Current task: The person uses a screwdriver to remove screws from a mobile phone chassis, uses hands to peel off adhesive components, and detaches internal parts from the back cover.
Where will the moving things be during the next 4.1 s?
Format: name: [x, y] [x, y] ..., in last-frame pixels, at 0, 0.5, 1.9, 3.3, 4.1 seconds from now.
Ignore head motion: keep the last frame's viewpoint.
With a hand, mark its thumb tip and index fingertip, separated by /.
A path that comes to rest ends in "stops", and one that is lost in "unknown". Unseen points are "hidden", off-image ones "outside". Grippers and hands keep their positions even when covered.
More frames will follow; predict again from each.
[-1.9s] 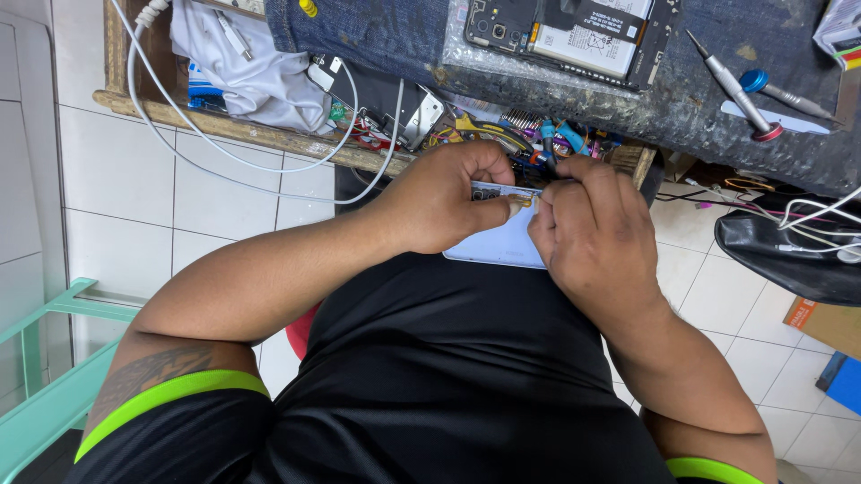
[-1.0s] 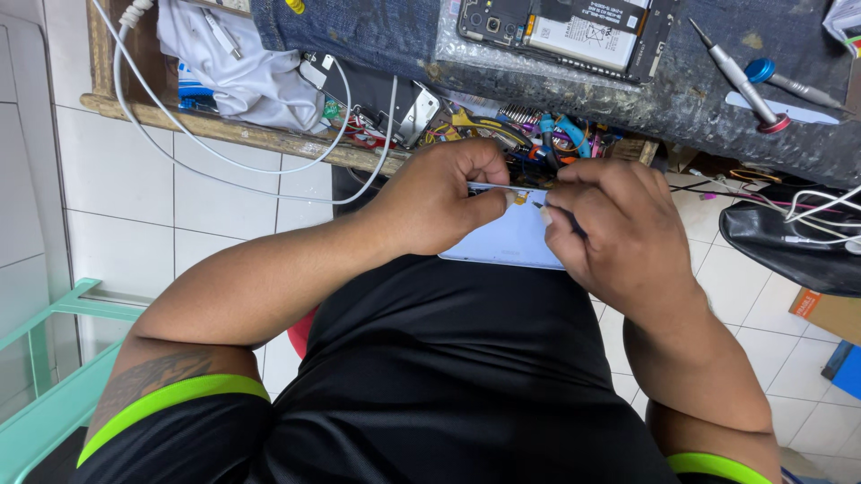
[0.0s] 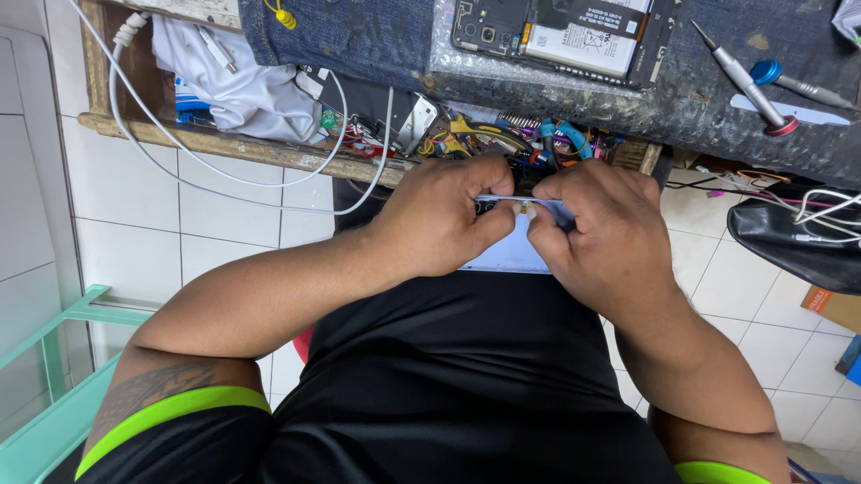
light blue phone back cover: [530, 238] [528, 230] [615, 70] [567, 94] [570, 122]
left hand: [512, 212]/[500, 197] [515, 207]/[503, 187] [598, 38]/[580, 15] [554, 86]/[539, 68] [529, 96]/[521, 86]
right hand: [534, 216]/[546, 201] [534, 208]/[546, 194] [626, 40]/[649, 16] [566, 87]/[599, 50] [596, 107]/[606, 74]

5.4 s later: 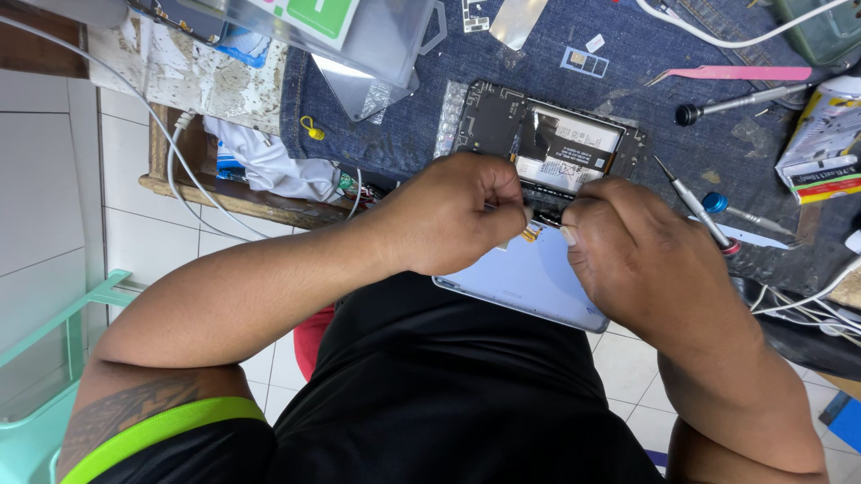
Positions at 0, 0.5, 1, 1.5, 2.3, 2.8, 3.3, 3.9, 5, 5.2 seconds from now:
light blue phone back cover: [530, 272] [528, 274] [530, 275] [531, 278] [540, 271] [544, 268] [552, 267] stops
left hand: [521, 218]/[508, 224] [517, 209]/[515, 218] [520, 217]/[518, 224] [525, 221]/[522, 225] [527, 227]/[520, 224] [534, 227]/[525, 218] [541, 239]/[532, 224] stops
right hand: [571, 240]/[578, 219] [556, 246]/[563, 227] [553, 243]/[561, 223] [553, 241]/[565, 229] [571, 238]/[576, 217] [564, 244]/[573, 218] [564, 245]/[584, 230] stops

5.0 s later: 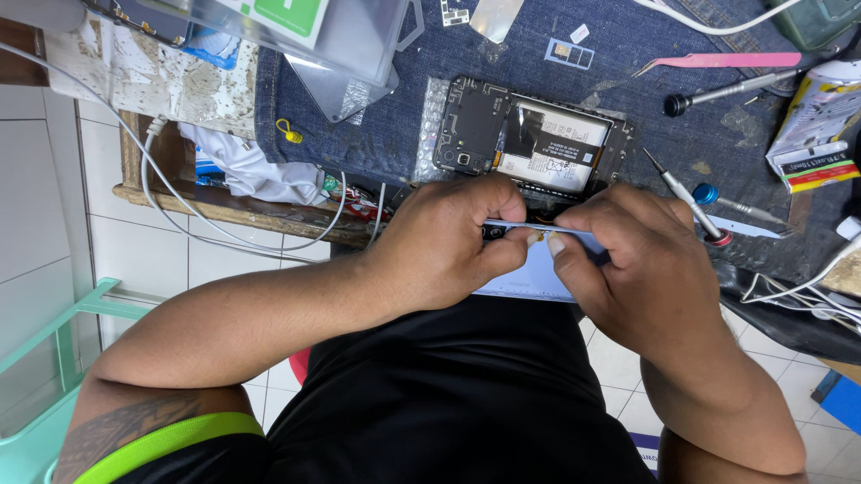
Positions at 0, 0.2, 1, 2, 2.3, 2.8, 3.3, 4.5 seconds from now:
light blue phone back cover: [538, 265] [538, 263] [540, 266] [595, 230] [592, 238] [587, 239] [555, 280] [535, 295]
tiny phone side button: hidden hidden hidden hidden hidden hidden [433, 235] [505, 246]
left hand: [528, 241]/[513, 222] [530, 240]/[515, 219] [514, 199]/[523, 202] [428, 213]/[424, 208] [473, 255]/[507, 226] [494, 241]/[508, 227] [417, 242]/[415, 234] [490, 249]/[491, 236]
right hand: [553, 243]/[565, 228] [553, 239]/[565, 228] [580, 232]/[579, 221] [663, 212]/[662, 215] [654, 221]/[653, 217] [637, 220]/[633, 218] [592, 253]/[586, 247] [568, 257]/[564, 252]

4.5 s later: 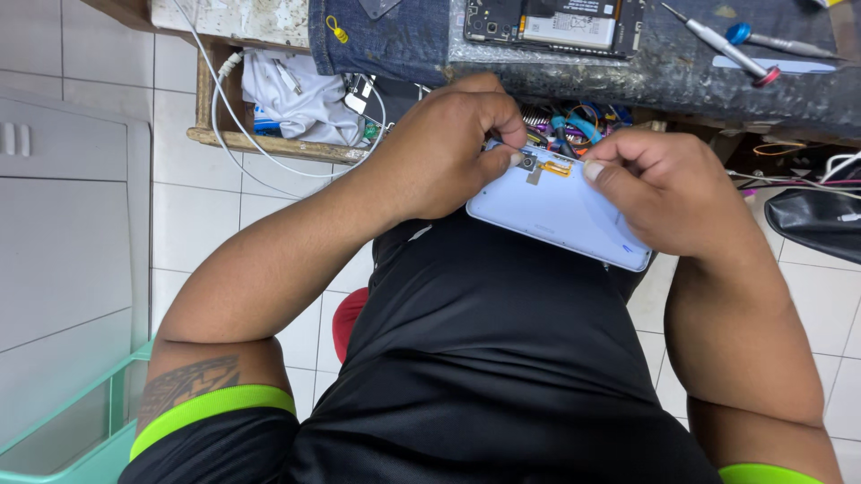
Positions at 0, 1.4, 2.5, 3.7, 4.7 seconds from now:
light blue phone back cover: [562, 208] [570, 208] [574, 218] [563, 236] [555, 241]
left hand: [509, 158]/[509, 143] [520, 160]/[509, 148] [522, 173]/[519, 158] [516, 192]/[526, 179] [518, 198]/[521, 182]
right hand: [591, 168]/[588, 170] [591, 166]/[587, 168] [597, 181]/[595, 177] [596, 201]/[597, 197] [591, 214]/[593, 208]

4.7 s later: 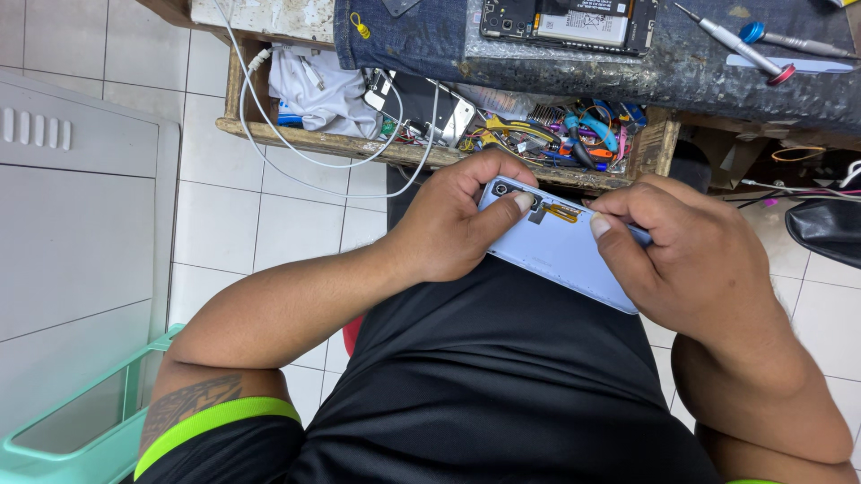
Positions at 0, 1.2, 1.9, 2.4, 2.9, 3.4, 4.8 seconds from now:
light blue phone back cover: [562, 245] [556, 268] [559, 268] [562, 265] [564, 263] [567, 263] [561, 254]
left hand: [526, 201]/[529, 185] [508, 198]/[528, 209] [511, 199]/[526, 216] [510, 201]/[533, 213] [513, 201]/[533, 214] [514, 206]/[533, 218] [506, 202]/[535, 206]
right hand: [600, 219]/[602, 213] [545, 228]/[543, 214] [529, 221]/[548, 219] [541, 229]/[550, 220] [536, 222]/[549, 215] [533, 228]/[546, 214] [536, 238]/[532, 219]

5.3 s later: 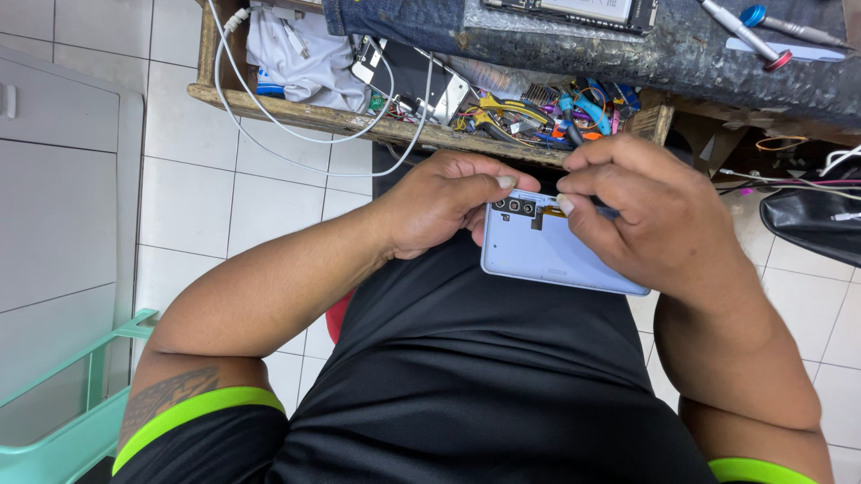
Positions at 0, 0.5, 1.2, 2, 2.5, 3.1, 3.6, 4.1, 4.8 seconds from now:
light blue phone back cover: [568, 243] [570, 246] [572, 243] [569, 251] [573, 249] [578, 246] [581, 258] [567, 262] [561, 255]
left hand: [510, 184]/[536, 191] [516, 183]/[543, 193] [515, 182]/[540, 193] [514, 182]/[533, 198] [514, 186]/[532, 199] [518, 197]/[541, 200] [511, 206]/[542, 205] stops
right hand: [563, 203]/[568, 187] [548, 203]/[553, 191] [545, 202]/[557, 198] [548, 212]/[549, 203] [542, 207]/[553, 202] [550, 217]/[551, 203] [571, 224]/[569, 201] [554, 228]/[546, 213] [564, 221]/[539, 201]

